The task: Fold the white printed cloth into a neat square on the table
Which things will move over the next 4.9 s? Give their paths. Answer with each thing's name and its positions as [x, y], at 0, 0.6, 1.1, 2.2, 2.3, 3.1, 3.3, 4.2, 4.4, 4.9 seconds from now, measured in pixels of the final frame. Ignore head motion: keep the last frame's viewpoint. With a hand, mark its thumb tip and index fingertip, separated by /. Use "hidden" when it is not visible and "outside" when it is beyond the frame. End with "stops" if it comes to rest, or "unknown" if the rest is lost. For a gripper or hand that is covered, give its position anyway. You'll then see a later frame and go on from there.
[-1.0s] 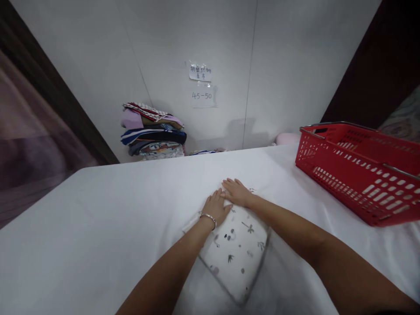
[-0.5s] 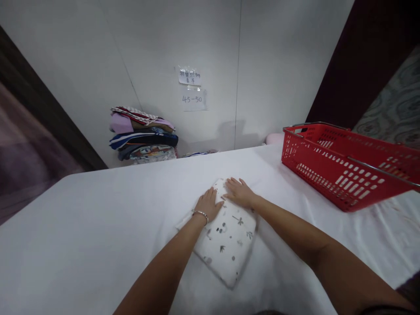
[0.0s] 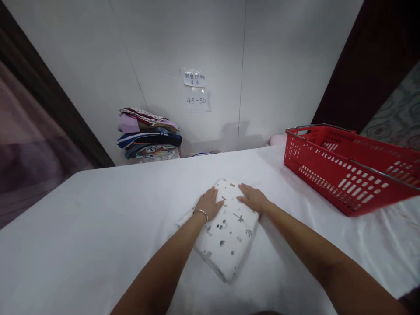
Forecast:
white printed cloth: [224, 226] [224, 226] [224, 226] [226, 224] [226, 225] [240, 218] [239, 222] [233, 217] stops
right hand: [237, 196]/[238, 185] [218, 189]/[217, 182] [219, 188]/[217, 181] [257, 209]/[266, 198] [253, 207]/[262, 194] [261, 210]/[259, 199] [242, 214]/[238, 212] [214, 197]/[213, 199] [212, 197]/[210, 200] [210, 184]/[214, 185]

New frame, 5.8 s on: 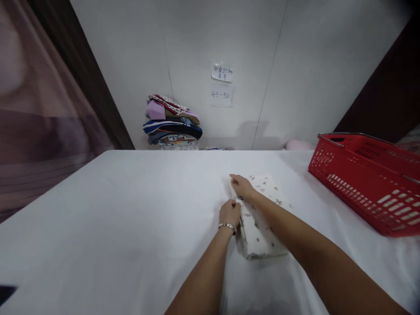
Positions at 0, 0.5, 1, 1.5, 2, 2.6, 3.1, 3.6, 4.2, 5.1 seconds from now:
white printed cloth: [262, 213] [263, 212] [267, 211] [268, 213] [268, 216] [268, 216] [274, 217] [282, 225] [280, 228] [362, 305]
left hand: [237, 204]/[239, 208] [236, 203]/[239, 207] [238, 203]/[239, 208] [238, 203]/[238, 204] [240, 202]/[239, 192] [246, 206]/[246, 199] [271, 248]/[267, 223] [257, 258]/[272, 238] [291, 243]/[297, 221] [313, 300]/[334, 279]
right hand: [234, 183]/[229, 175] [235, 193]/[229, 184] [245, 226]/[241, 210] [252, 258]/[247, 231] [254, 259]/[246, 235] [290, 242]/[282, 225] [300, 227]/[300, 216] [309, 228]/[303, 211] [310, 225]/[304, 216] unknown

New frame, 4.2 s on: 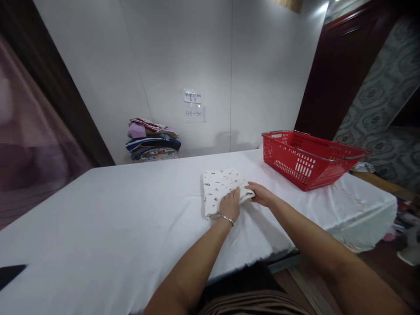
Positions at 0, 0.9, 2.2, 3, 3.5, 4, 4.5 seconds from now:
white printed cloth: [224, 190] [230, 192] [215, 197] [210, 189] [210, 188] stops
left hand: [236, 202]/[239, 188] [225, 209]/[234, 196] [192, 186]/[194, 187] [188, 184]/[183, 184] [212, 196]/[213, 195] [235, 195]/[235, 198] [238, 198]/[238, 198]

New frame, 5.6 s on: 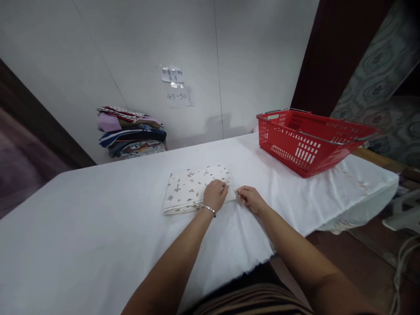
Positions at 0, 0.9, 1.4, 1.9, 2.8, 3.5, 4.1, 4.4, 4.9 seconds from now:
left hand: [227, 187]/[227, 189] [231, 197]/[230, 199] [231, 197]/[230, 199] [226, 201]/[228, 200] [163, 213]/[169, 211] [193, 198]/[190, 190] [187, 195]/[182, 187] unknown
right hand: [237, 190]/[239, 194] [236, 195]/[238, 196] [235, 190]/[237, 190] [233, 193]/[236, 189] [232, 196]/[234, 191] [233, 197]/[234, 195] [233, 196]/[234, 197] [225, 181]/[227, 181] [228, 180]/[230, 182]

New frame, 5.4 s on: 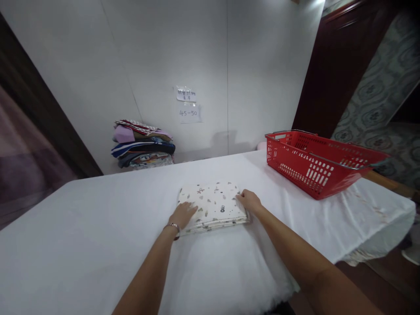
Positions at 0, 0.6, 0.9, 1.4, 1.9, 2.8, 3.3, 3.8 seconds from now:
left hand: [195, 206]/[192, 201] [180, 196]/[179, 198] [179, 194]/[180, 202] [180, 197]/[178, 203] [179, 191]/[180, 198] [182, 191]/[180, 198] [175, 199]/[177, 207] [179, 210]/[179, 217]
right hand: [238, 196]/[241, 198] [238, 190]/[239, 194] [238, 191]/[239, 194] [236, 192]/[238, 195] [234, 187]/[236, 190] [233, 184]/[235, 188] [237, 191]/[240, 192] [240, 205]/[244, 209]

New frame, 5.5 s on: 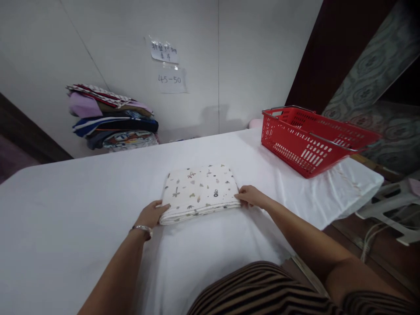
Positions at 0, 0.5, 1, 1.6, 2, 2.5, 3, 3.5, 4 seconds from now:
left hand: [170, 205]/[165, 202] [171, 205]/[166, 203] [170, 204]/[166, 202] [171, 204]/[165, 203] [173, 207]/[166, 202] [171, 208]/[164, 201] [178, 209]/[176, 199] [183, 213]/[183, 202] [189, 190]/[184, 183]
right hand: [235, 197]/[240, 198] [234, 195]/[239, 196] [232, 201]/[239, 203] [232, 199]/[237, 198] [235, 189]/[240, 186] [235, 195]/[239, 192] [238, 197]/[236, 187] [217, 196]/[213, 182] [212, 197]/[214, 183]

